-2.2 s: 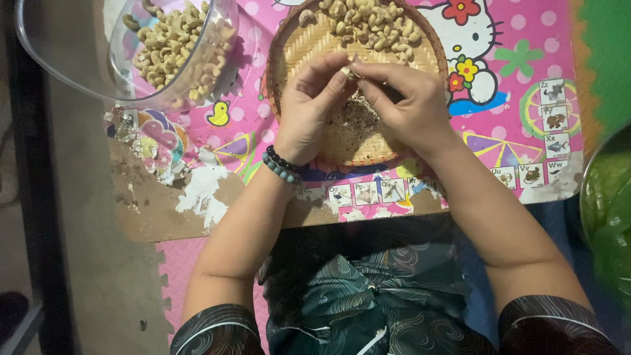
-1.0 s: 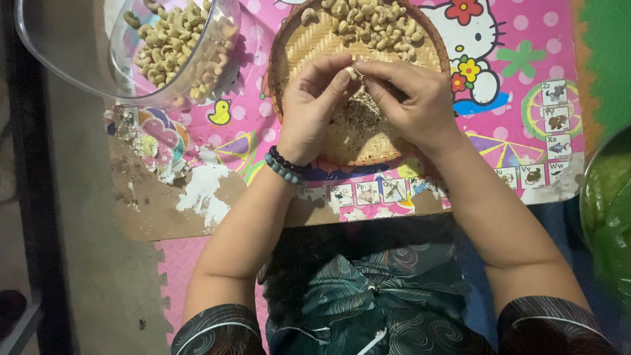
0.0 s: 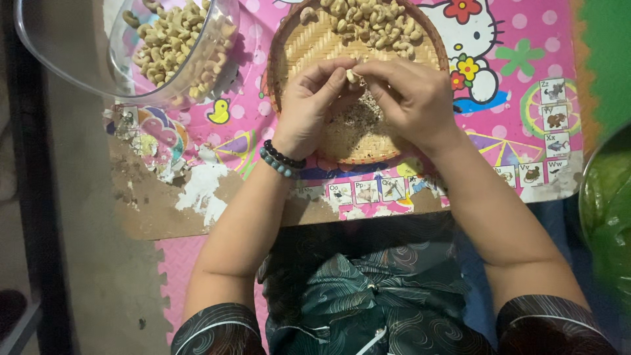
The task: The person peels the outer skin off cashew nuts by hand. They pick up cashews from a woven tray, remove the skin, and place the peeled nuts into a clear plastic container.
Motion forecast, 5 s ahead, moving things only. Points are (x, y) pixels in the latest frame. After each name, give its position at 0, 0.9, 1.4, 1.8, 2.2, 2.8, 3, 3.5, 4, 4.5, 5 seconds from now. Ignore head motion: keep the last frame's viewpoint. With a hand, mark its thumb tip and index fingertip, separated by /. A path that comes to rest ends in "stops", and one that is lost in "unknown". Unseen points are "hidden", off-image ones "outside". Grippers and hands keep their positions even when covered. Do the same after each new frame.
left hand: (343, 75)/(350, 65) (342, 75)/(343, 57) (348, 79)/(347, 61) (345, 77)/(343, 56) (347, 78)/(347, 59) (346, 78)/(339, 51) (341, 73)/(343, 57) stops
right hand: (367, 79)/(356, 71) (366, 77)/(360, 61) (368, 71)/(361, 64) (366, 78)/(360, 63) (368, 80)/(359, 68) (366, 77)/(359, 64) (361, 80)/(356, 67) (362, 76)/(354, 60) (362, 77)/(356, 64) (364, 76)/(356, 65) (367, 72)/(361, 58)

